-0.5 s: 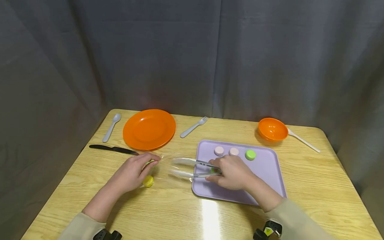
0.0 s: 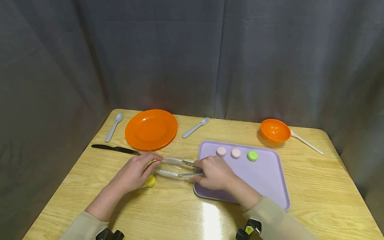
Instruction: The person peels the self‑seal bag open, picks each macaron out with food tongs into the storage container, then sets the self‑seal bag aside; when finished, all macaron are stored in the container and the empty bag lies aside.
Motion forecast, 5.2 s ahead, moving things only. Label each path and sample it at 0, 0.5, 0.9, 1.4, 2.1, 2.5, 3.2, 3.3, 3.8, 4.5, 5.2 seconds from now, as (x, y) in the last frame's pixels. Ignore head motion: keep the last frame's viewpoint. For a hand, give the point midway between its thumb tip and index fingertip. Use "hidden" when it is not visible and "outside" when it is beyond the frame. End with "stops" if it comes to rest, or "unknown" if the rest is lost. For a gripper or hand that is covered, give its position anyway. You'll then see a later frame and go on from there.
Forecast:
metal food tongs with white tips: (183, 169) (175, 170) (176, 168) (199, 170) (243, 175) (261, 179) (252, 179) (240, 177) (204, 171) (179, 172) (175, 172)
green macaron: (153, 162) (153, 162) (154, 162) (175, 163) (216, 165) (233, 169) (236, 172) stops
right hand: (195, 174) (188, 174) (190, 174) (212, 174) (253, 179) (269, 185) (260, 184) (250, 182) (215, 175) (191, 170) (187, 169)

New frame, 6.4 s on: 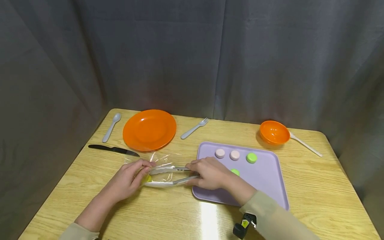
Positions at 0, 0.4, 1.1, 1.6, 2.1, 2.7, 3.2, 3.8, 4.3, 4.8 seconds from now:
metal food tongs with white tips: (173, 176) (177, 174) (186, 173) (186, 171) (178, 179) (176, 180) (178, 178) (208, 174) (247, 176) (281, 184)
yellow macaron: (147, 178) (148, 178) (157, 176) (158, 176) (155, 179) (153, 178) (154, 176) (182, 170) (218, 167) (248, 170)
left hand: (154, 166) (156, 166) (160, 164) (160, 166) (163, 165) (161, 165) (160, 164) (155, 163) stops
right hand: (187, 175) (192, 174) (200, 175) (199, 177) (194, 183) (193, 184) (193, 181) (220, 178) (256, 180) (289, 190)

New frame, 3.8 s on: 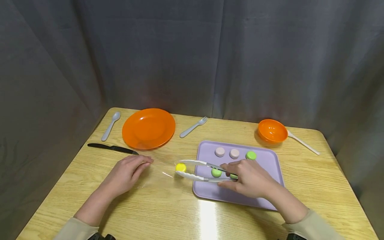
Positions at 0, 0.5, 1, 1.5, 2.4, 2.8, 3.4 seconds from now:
metal food tongs with white tips: (206, 172) (245, 174) (279, 181) (283, 188) (319, 182) stops
yellow macaron: (181, 168) (216, 165) (247, 168) (252, 176) stops
left hand: (154, 161) (154, 161) (153, 161) (152, 161) (158, 169) stops
right hand: (219, 176) (254, 177) (286, 187) (290, 194) (319, 194) (320, 195) (322, 192)

